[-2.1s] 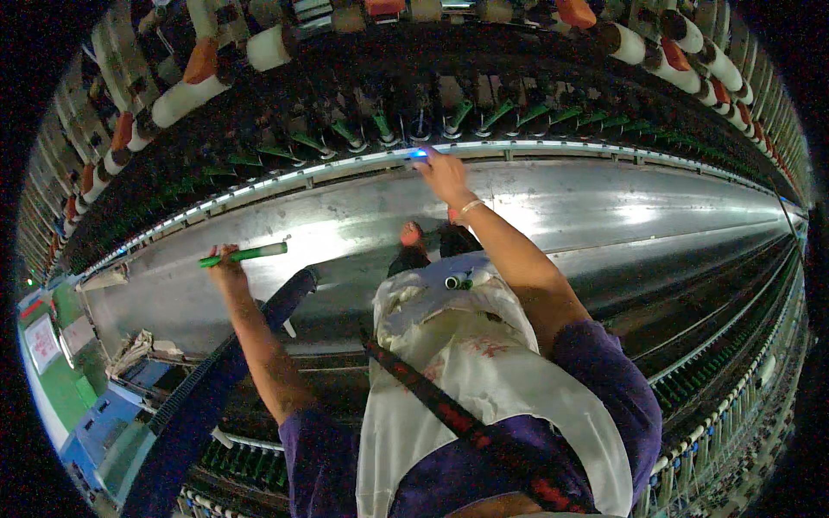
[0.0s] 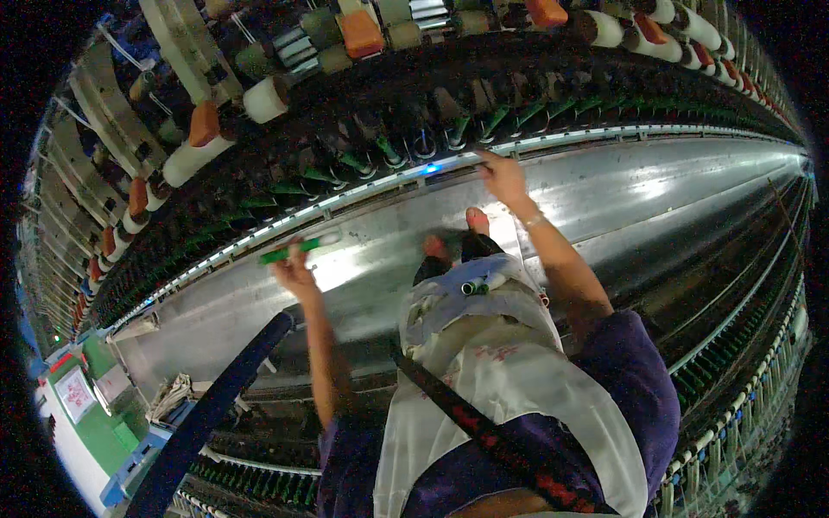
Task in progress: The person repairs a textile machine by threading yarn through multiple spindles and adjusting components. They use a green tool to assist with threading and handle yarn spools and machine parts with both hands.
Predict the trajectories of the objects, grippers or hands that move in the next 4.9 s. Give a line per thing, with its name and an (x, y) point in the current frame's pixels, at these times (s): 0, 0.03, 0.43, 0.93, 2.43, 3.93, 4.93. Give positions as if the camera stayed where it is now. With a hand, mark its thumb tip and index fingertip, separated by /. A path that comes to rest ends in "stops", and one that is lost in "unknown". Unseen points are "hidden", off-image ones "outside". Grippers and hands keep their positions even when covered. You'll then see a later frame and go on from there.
green bobbin tube: (297, 249) (307, 242) (413, 120) (418, 125) hidden hidden (543, 115)
left hand: (292, 244)/(283, 238) (311, 240)/(301, 233) (424, 126)/(406, 120) (441, 141)/(404, 116) (450, 118)/(431, 83) (481, 125)/(482, 83) outside
right hand: (475, 169)/(472, 161) (492, 171)/(489, 163) (485, 207)/(484, 210) (405, 70)/(393, 76) (447, 51)/(437, 40) outside (482, 242)/(472, 235)

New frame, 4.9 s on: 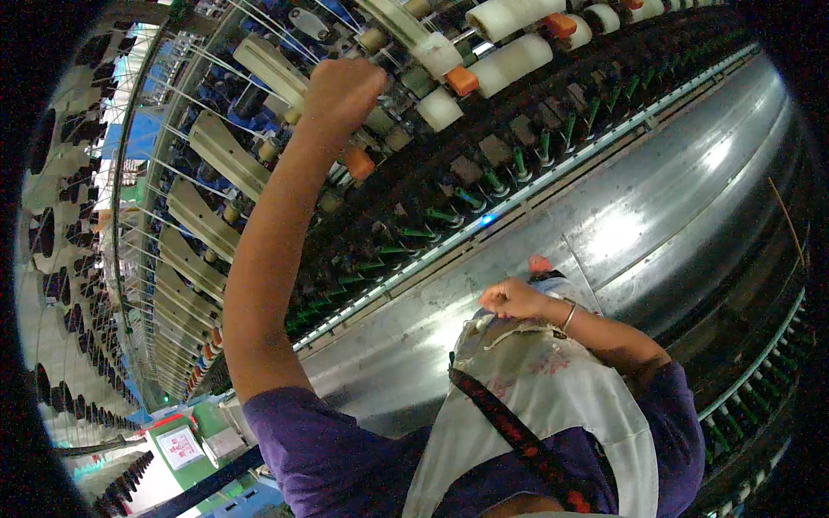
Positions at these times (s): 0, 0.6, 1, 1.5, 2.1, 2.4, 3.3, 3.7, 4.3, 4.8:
left hand: (362, 88)/(363, 88) (367, 99)/(365, 96) (406, 104)/(416, 76) (459, 394)/(458, 377) (374, 415)/(371, 404) (261, 380)/(264, 379) (256, 402)/(254, 402) (296, 418)/(302, 412) (260, 396)/(260, 391) (304, 416)/(312, 410)
right hand: (489, 307)/(480, 303) (506, 299)/(501, 298) (489, 297)/(489, 296) (458, 356)/(455, 353) (365, 377)/(368, 374) (304, 378)/(304, 374) (261, 388)/(259, 384) (219, 362)/(218, 359) (263, 411)/(263, 409) (227, 392)/(226, 389)

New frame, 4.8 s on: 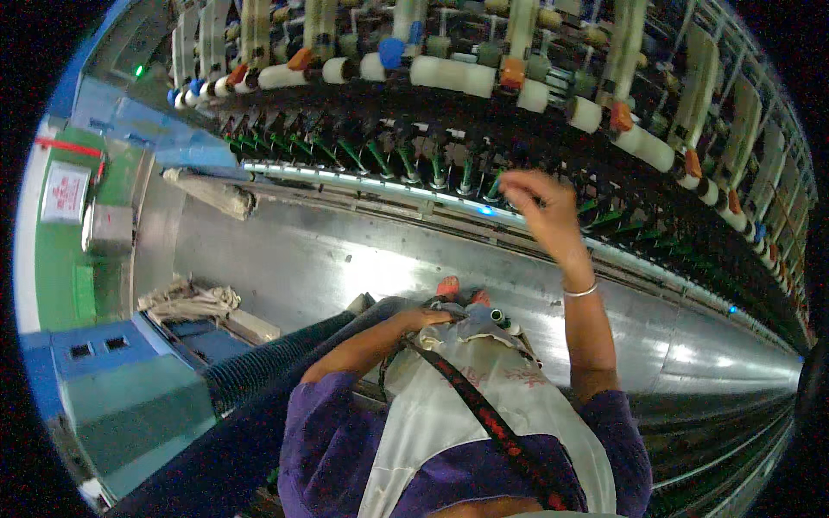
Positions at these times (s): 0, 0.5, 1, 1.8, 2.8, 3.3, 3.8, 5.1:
left hand: (441, 324)/(450, 320) (380, 282)/(381, 269) (310, 276)/(310, 281) (387, 257)/(402, 241) (350, 400)/(350, 394) (361, 247)/(364, 234) (344, 267)/(362, 256) (266, 209)/(257, 191)
right hand: (511, 193)/(506, 181) (486, 289)/(483, 283) (390, 238)/(393, 230) outside outside unknown

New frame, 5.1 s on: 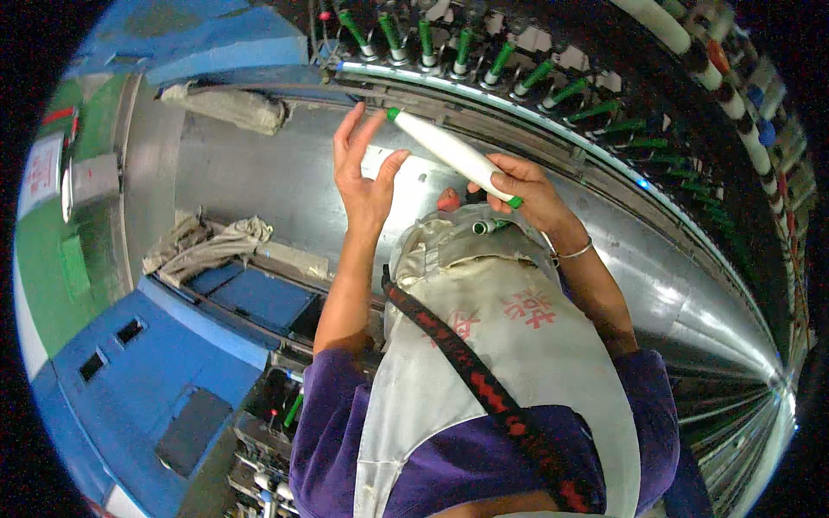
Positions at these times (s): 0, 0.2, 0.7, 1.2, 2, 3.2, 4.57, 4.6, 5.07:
full white yarn bobbin with green tip: (453, 155) (473, 157) (507, 203) (580, 353) (611, 363) (609, 355) (615, 343) (615, 344) (598, 349)
left hand: (407, 144)/(385, 113) (439, 153)/(435, 139) (463, 97)/(457, 118) (514, 128)/(510, 128) (514, 147)/(513, 146) (512, 91)/(517, 88) (538, 126)/(520, 104) (540, 127)/(522, 104) (596, 91)/(602, 96)
right hand: (491, 175)/(473, 164) (510, 178)/(484, 170) (529, 203)/(505, 207) (513, 207)/(531, 155) (599, 188)/(587, 186) (613, 154)/(601, 148) (556, 94)/(547, 86) (561, 88)/(552, 79) (581, 92)/(575, 88)

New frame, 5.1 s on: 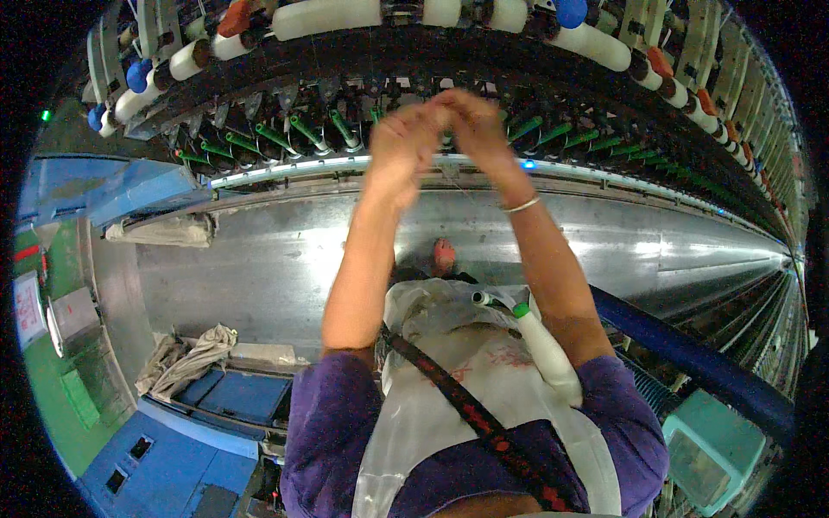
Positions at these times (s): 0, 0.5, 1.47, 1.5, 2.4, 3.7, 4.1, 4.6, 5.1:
full white yarn bobbin with green tip: (548, 354) (515, 373) (493, 380) (495, 379) (610, 415) (445, 419) (435, 403) (482, 384) (506, 393)
left hand: (438, 109)/(452, 111) (391, 75)/(390, 73) (404, 171)/(408, 172) (406, 172)/(412, 175) (614, 426)/(618, 411) (333, 277)/(331, 249) (378, 135)/(388, 119) (418, 99)/(423, 97) (365, 295)/(364, 293)
right hand: (438, 114)/(431, 113) (428, 47)/(423, 53) (424, 64)/(425, 63) (424, 69)/(425, 70) (463, 331)/(466, 326) (457, 35)/(445, 32) (430, 16)/(427, 21) (458, 104)/(448, 106) (393, 308)/(380, 304)

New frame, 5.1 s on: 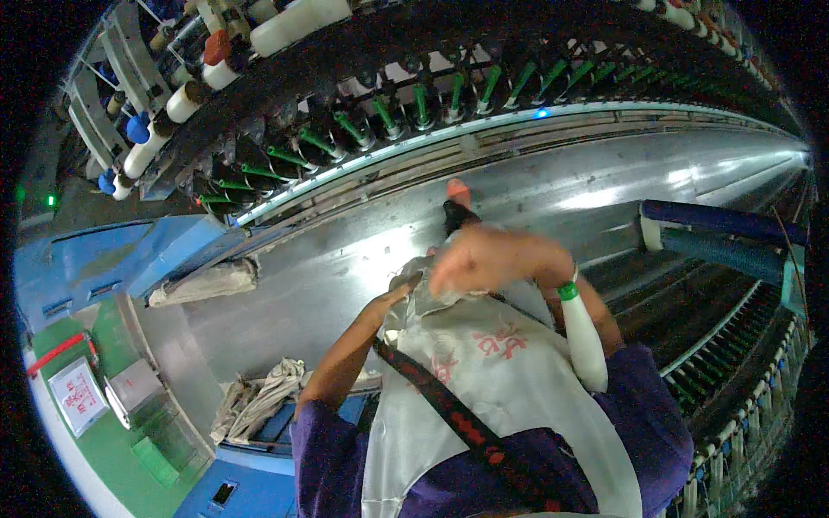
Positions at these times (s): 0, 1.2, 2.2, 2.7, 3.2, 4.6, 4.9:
full white yarn bobbin with green tip: (584, 338) (634, 292) (609, 318) (608, 317) (588, 312) (601, 290) (599, 302)
green bobbin tube: (551, 78) (388, 154) (385, 185) (453, 182) (272, 258) (422, 94) (417, 100)
left hand: (419, 285)/(418, 284) (344, 169)/(318, 155) (342, 201)/(333, 195) (450, 189)/(445, 173) (257, 253)/(253, 253) (431, 101)/(413, 75) (433, 117)/(396, 88)
right hand: (447, 278)/(434, 279) (492, 167)/(482, 155) (488, 133)/(487, 142) (506, 81)/(505, 82) (435, 157)/(437, 142) (439, 57)/(435, 67) (404, 13)/(395, 18)

